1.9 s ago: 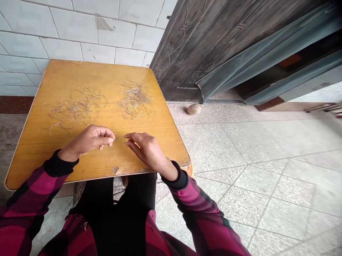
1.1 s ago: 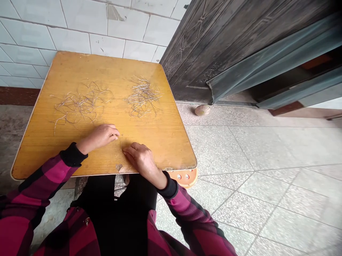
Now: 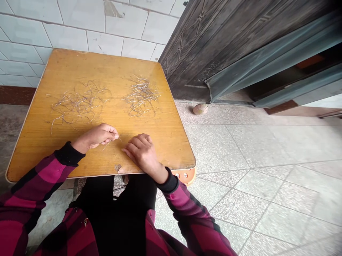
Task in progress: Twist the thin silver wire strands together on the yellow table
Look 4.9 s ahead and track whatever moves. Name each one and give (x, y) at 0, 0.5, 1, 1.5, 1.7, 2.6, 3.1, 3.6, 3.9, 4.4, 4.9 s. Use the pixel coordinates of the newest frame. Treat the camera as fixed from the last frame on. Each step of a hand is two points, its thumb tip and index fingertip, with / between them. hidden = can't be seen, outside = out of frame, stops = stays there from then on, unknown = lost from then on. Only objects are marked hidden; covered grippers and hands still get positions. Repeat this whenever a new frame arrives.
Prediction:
thin silver wire strand: (119, 140) (122, 138) (124, 142) (121, 146) (120, 147) (111, 151) (110, 152) (110, 152) (110, 152) (103, 156) (104, 158)
left hand: (115, 138)/(116, 140) (114, 138)/(115, 140) (113, 134)/(112, 136) (112, 133)/(112, 136) (112, 134)/(112, 136) (113, 140)/(111, 142) (112, 140)/(113, 144) (113, 142)/(114, 146) (113, 142)/(114, 147) (110, 136)/(113, 139) (102, 157)/(100, 145)
right hand: (125, 147)/(127, 149) (128, 145)/(127, 148) (131, 152)/(126, 145) (129, 156)/(123, 152) (128, 157)/(121, 154) (116, 162)/(108, 162) (114, 163)/(109, 163) (111, 162)/(106, 162) (110, 161)/(106, 162) (111, 158)/(108, 159) (108, 159)/(107, 160)

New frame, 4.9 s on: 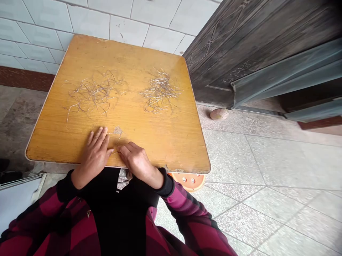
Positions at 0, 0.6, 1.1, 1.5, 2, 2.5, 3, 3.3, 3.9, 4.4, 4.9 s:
thin silver wire strand: (116, 149) (115, 151) (117, 152) (117, 153) (115, 147) (124, 151) (120, 152) (122, 152) (123, 150) (116, 145) (114, 146)
left hand: (113, 148)/(112, 136) (107, 153)/(115, 152) (109, 154)/(116, 155) (109, 154)/(115, 155) (108, 152)/(114, 153) (110, 150)/(121, 147) (115, 147)/(125, 137) (115, 147)/(126, 137) (116, 149)/(126, 137) (109, 146)/(113, 139) (109, 149)/(108, 153)
right hand: (120, 151)/(118, 152) (118, 152)/(116, 153) (122, 152)/(120, 153) (132, 148)/(129, 151) (142, 150)/(140, 154) (133, 157)/(130, 151) (128, 158)/(126, 157) (133, 153)/(130, 154) (140, 156)/(131, 150) (131, 159)/(131, 152) (129, 155)/(129, 156)

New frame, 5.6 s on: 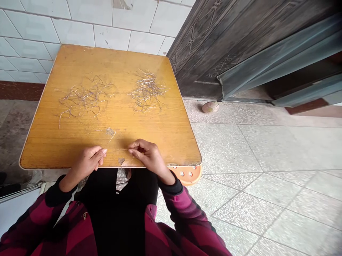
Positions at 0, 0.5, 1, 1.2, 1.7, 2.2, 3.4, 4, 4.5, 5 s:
thin silver wire strand: (110, 144) (113, 150) (117, 154) (117, 153) (118, 151) (117, 153) (121, 150) (118, 150) stops
left hand: (106, 149)/(101, 163) (108, 152)/(103, 164) (105, 152)/(100, 164) (106, 151)/(100, 163) (111, 147)/(102, 156) (118, 157)/(111, 135) (122, 152)/(117, 132) (79, 148)/(75, 138) (60, 121)/(58, 124) (55, 111)/(58, 113)
right hand: (129, 150)/(129, 150) (126, 152)/(124, 151) (133, 152)/(134, 151) (139, 149)/(141, 147) (149, 148)/(151, 145) (141, 154)/(138, 149) (138, 153)/(136, 150) (137, 153)/(136, 153) (136, 155)/(135, 153) (136, 152)/(134, 153)

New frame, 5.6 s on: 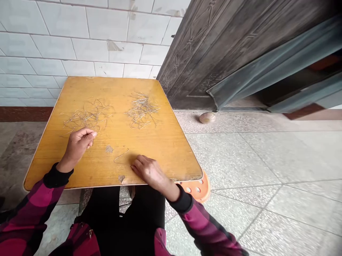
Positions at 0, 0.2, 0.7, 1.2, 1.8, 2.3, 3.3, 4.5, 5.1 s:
thin silver wire strand: (119, 161) (132, 141) hidden hidden hidden hidden hidden hidden hidden
thin silver wire strand: (100, 132) (103, 134) (111, 141) (126, 156) (134, 165) (129, 161) (127, 161) (123, 148) (119, 144)
left hand: (95, 134)/(94, 139) (99, 136)/(98, 141) (105, 144)/(105, 148) (112, 154)/(114, 155) (115, 153)/(116, 157) (113, 150)/(116, 156) (118, 156)/(120, 160) (115, 150)/(117, 151) (113, 145)/(115, 145)
right hand: (134, 163)/(137, 167) (140, 144)/(143, 147) (132, 134)/(130, 133) (120, 139)/(115, 143) (120, 153)/(118, 155) (120, 154)/(119, 157) (121, 155)/(118, 157) (126, 150)/(120, 146) (125, 151)/(119, 145)

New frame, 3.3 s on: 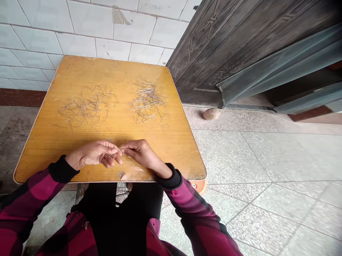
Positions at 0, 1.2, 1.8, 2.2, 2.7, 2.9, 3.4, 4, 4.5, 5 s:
thin silver wire strand: (128, 158) (124, 143) (121, 138) (120, 139) (117, 147) (114, 151) (112, 157) (111, 162) (110, 167) (117, 158)
left hand: (118, 152)/(120, 155) (115, 144)/(117, 145) (112, 138)/(115, 139) (110, 138)/(114, 137) (107, 138)/(112, 136) (107, 139)/(112, 137) (108, 139)/(112, 138) (110, 142)/(113, 141) (116, 148)/(119, 150) (127, 141)/(127, 145)
right hand: (122, 150)/(118, 152) (128, 144)/(121, 140) (126, 146)/(120, 139) (126, 149)/(119, 139) (121, 162)/(116, 149) (120, 166)/(114, 153) (120, 173)/(113, 161) (119, 174)/(113, 168) (116, 176)/(111, 175) (125, 166)/(117, 162)

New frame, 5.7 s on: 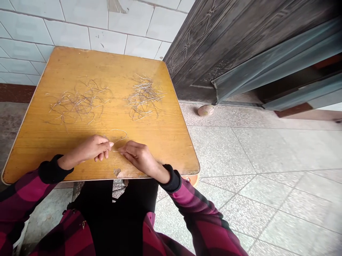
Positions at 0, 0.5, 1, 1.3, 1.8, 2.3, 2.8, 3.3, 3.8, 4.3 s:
thin silver wire strand: (121, 139) (118, 138) (119, 138) (124, 141) (121, 143) (117, 149) (120, 151) (124, 152) (122, 144) (122, 137)
left hand: (114, 147)/(108, 155) (113, 147)/(106, 155) (112, 148)/(106, 156) (114, 150)/(106, 159) (117, 147)/(114, 157) (112, 138)/(110, 142) (120, 146)/(115, 152) (110, 134)/(107, 142) (114, 143)/(116, 147) (112, 138)/(112, 135)
right hand: (121, 152)/(117, 152) (125, 150)/(121, 152) (140, 143)/(138, 147) (131, 135)/(130, 135) (129, 135)/(125, 137) (124, 141)/(123, 143) (123, 143)/(122, 147) (127, 141)/(127, 145) (125, 144)/(125, 147) (125, 140)/(125, 142)

